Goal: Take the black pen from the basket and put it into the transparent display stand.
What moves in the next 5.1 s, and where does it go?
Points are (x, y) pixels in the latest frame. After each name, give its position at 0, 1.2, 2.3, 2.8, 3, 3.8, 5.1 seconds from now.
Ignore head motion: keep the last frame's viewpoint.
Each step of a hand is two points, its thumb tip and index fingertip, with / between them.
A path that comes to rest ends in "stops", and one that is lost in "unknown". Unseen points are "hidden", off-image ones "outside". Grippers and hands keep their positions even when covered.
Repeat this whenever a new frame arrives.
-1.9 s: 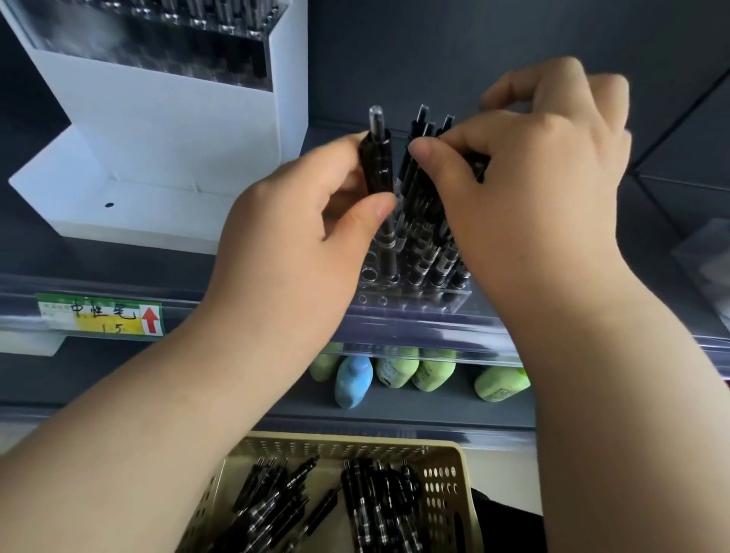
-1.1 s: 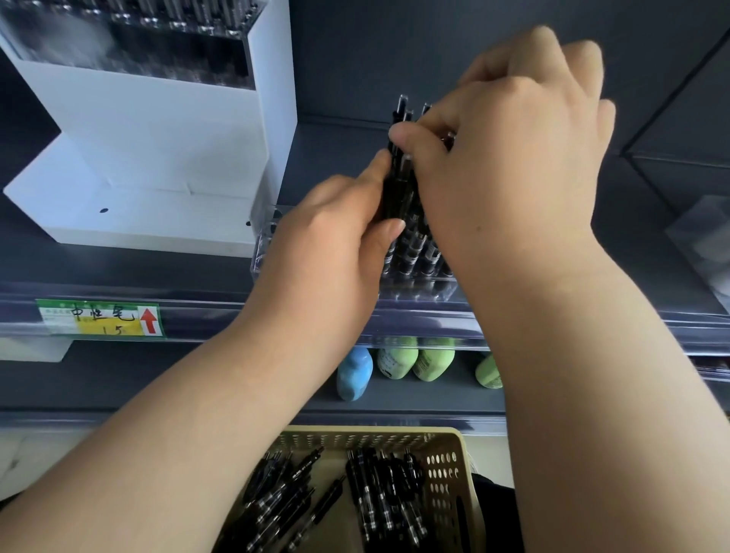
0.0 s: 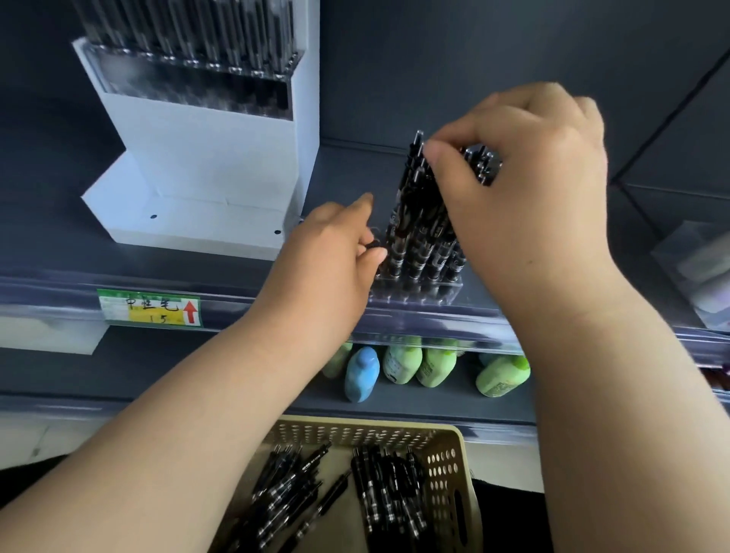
black retractable pen: hidden hidden hidden (266, 265) (334, 128) (317, 150) (327, 161)
black retractable pen: hidden hidden (312, 552) (514, 316) (483, 27) (387, 145) (368, 167)
left hand: (377, 240)/(372, 180) (288, 485)/(297, 444) (290, 489)/(284, 471) (285, 247)/(268, 222) (352, 121)/(336, 91) (326, 150)/(320, 134) (342, 162)/(337, 141)
right hand: (434, 131)/(430, 133) (333, 506)/(340, 506) (323, 500)/(322, 487) (533, 288)/(563, 258) (559, 10)/outside (393, 111)/(395, 101) (396, 123)/(377, 127)

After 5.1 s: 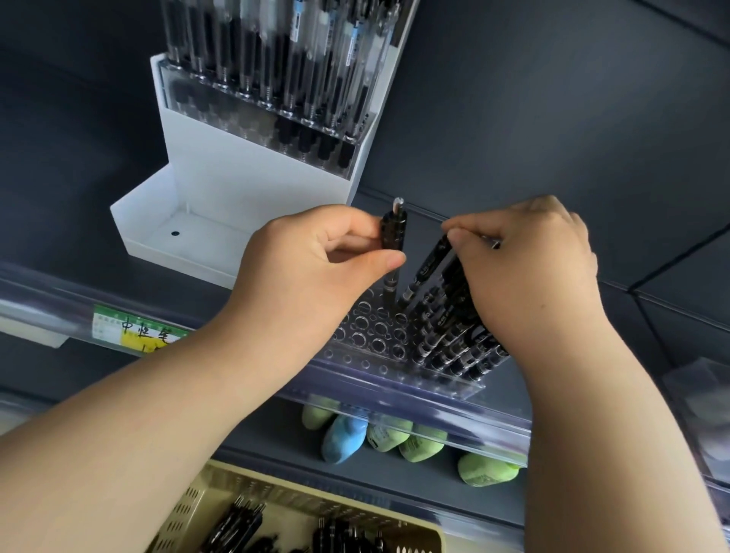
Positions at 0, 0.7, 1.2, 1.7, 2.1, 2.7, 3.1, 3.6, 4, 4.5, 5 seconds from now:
black retractable pen: (392, 253) (429, 273) (407, 271) (429, 276) hidden hidden hidden hidden hidden hidden hidden
black retractable pen: outside outside outside outside outside outside outside outside outside outside (490, 535)
black retractable pen: hidden hidden hidden hidden hidden hidden hidden hidden hidden outside (335, 461)
left hand: (406, 256)/(409, 238) (440, 277)/(443, 261) (420, 272)/(409, 263) (438, 279)/(425, 270) (385, 302)/(388, 284) outside outside (244, 540)/(253, 515) outside/(253, 547) outside/(270, 535) (375, 389)/(358, 350)
right hand: (460, 222)/(439, 220) (463, 224)/(444, 233) (477, 212)/(453, 220) (474, 215)/(465, 233) (448, 241)/(428, 235) outside outside (278, 551)/outside (264, 545)/outside (345, 539)/(335, 520) (475, 372)/(464, 346)

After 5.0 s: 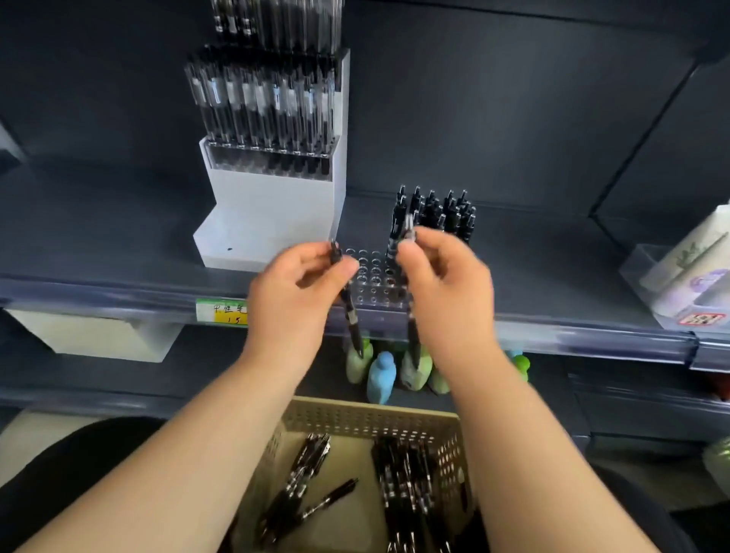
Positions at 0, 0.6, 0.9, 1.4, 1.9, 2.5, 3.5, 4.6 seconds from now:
black retractable pen: (411, 291) (409, 173) (392, 193) (382, 221) hidden hidden hidden hidden
black retractable pen: (347, 299) (353, 207) (347, 215) (362, 216) (390, 231) (404, 237) hidden hidden
left hand: (357, 259)/(344, 242) (368, 200)/(357, 183) (351, 199)/(344, 188) (369, 199)/(362, 183) (408, 215)/(398, 196) (416, 238)/(403, 220) (335, 466)/(333, 460) (335, 455)/(343, 441)
right hand: (402, 240)/(399, 233) (439, 147)/(442, 123) (409, 175)/(405, 152) (400, 198)/(393, 197) (410, 194)/(398, 182) (417, 184)/(403, 178) (415, 493)/(412, 479) (372, 470)/(386, 475)

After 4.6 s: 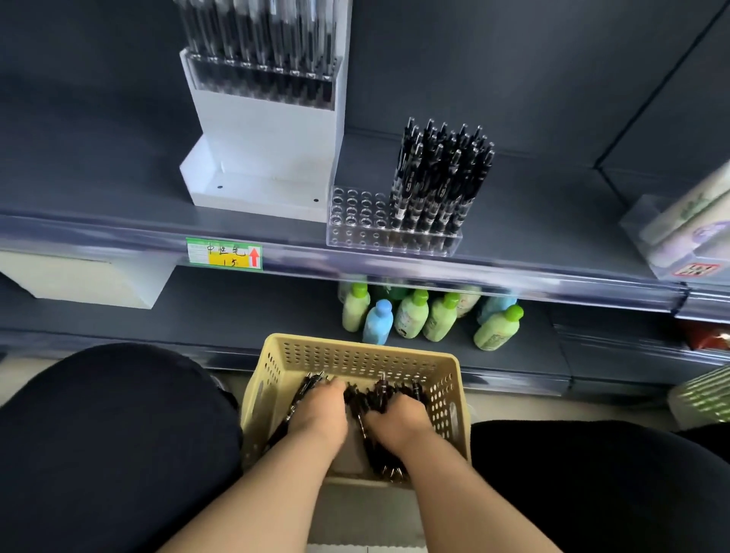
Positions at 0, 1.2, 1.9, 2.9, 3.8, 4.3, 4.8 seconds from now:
black retractable pen: hidden (353, 191) (362, 115) (363, 120) (388, 149) (387, 158) (387, 158)
black retractable pen: hidden (479, 114) (402, 137) (388, 153) (388, 145) stops
left hand: (332, 399)/(340, 386) (349, 169)/(372, 128) (364, 107)/(362, 67) (367, 127)/(367, 80) (392, 156)/(391, 135) (372, 167)/(376, 147) (333, 286)/(340, 268)
right hand: (370, 413)/(382, 417) (541, 69)/(527, 61) (398, 89)/(410, 82) (390, 109)/(391, 95) (414, 107)/(385, 90) (409, 106)/(390, 92) (360, 339)/(347, 313)

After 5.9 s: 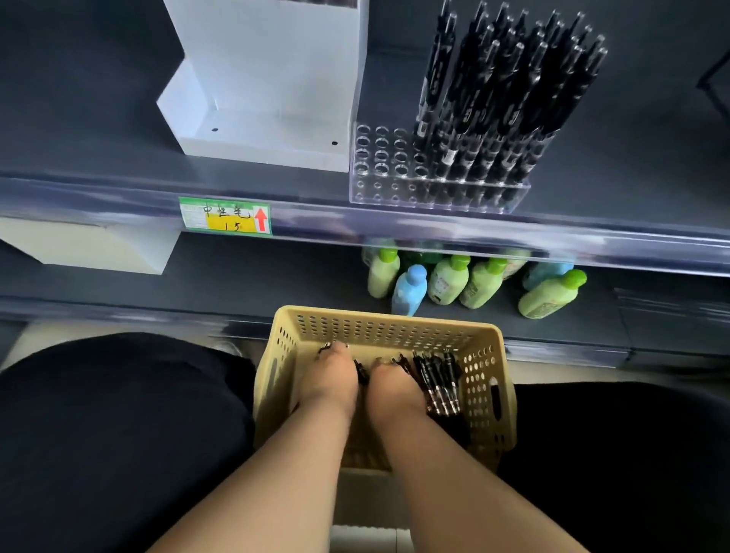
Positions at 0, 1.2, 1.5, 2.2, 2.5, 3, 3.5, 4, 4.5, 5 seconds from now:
black retractable pen: hidden (421, 344) (502, 189) (468, 59) (459, 58) (463, 67) (452, 80) (438, 106) hidden hidden
black retractable pen: hidden (347, 336) (364, 235) (374, 10) (373, 50) (382, 50) (390, 56) (408, 54) (424, 89) (439, 99)
left hand: (343, 351)/(340, 354) (352, 332)/(346, 315) (362, 225)/(353, 201) outside (376, 35)/(382, 15) (387, 47)/(387, 21) (393, 51)/(394, 25) (415, 52)/(417, 23) (428, 85)/(434, 57) (442, 118)/(435, 99)
right hand: (392, 384)/(381, 370) (431, 331)/(423, 325) (563, 167)/(581, 143) outside outside outside (461, 22)/(468, 7) (442, 51)/(458, 40) (459, 12)/(463, 12) (466, 26)/(456, 23)

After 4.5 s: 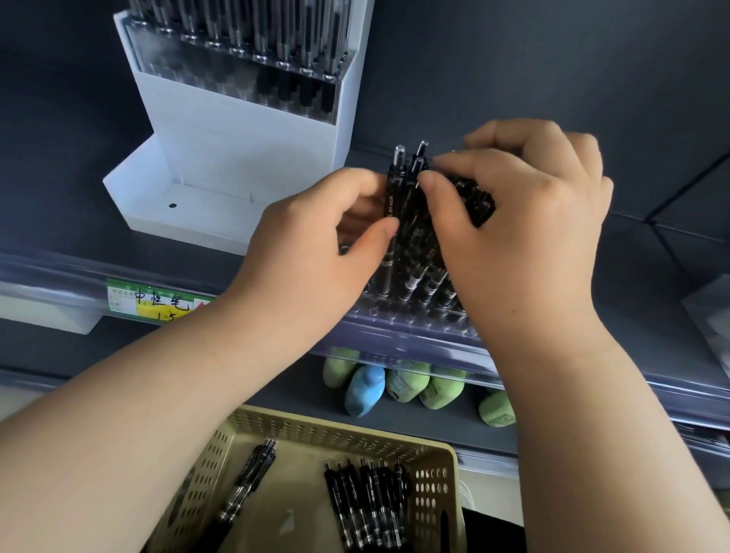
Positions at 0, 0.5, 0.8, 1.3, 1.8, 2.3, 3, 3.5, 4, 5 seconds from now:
black retractable pen: (391, 222) (407, 230) (405, 231) hidden hidden hidden hidden hidden hidden hidden
black retractable pen: hidden hidden hidden hidden hidden hidden (316, 452) (326, 475) (311, 155) (357, 162)
black retractable pen: hidden hidden hidden hidden hidden hidden (325, 483) (376, 518) (470, 98) (388, 190)
left hand: (396, 220)/(405, 193) (409, 249)/(403, 229) (405, 244)/(397, 226) (322, 304)/(339, 287) (249, 470)/(265, 458) (250, 466)/(263, 438) (322, 453)/(330, 417) (334, 485)/(342, 434) (333, 140)/(326, 95) (373, 151)/(374, 125)
right hand: (433, 161)/(438, 157) (439, 173)/(430, 165) (448, 171)/(433, 161) (417, 260)/(395, 239) (364, 492)/(376, 507) (348, 504)/(352, 473) (322, 472)/(335, 445) (389, 481)/(418, 472) (566, 3)/(580, 13) (371, 141)/(421, 135)

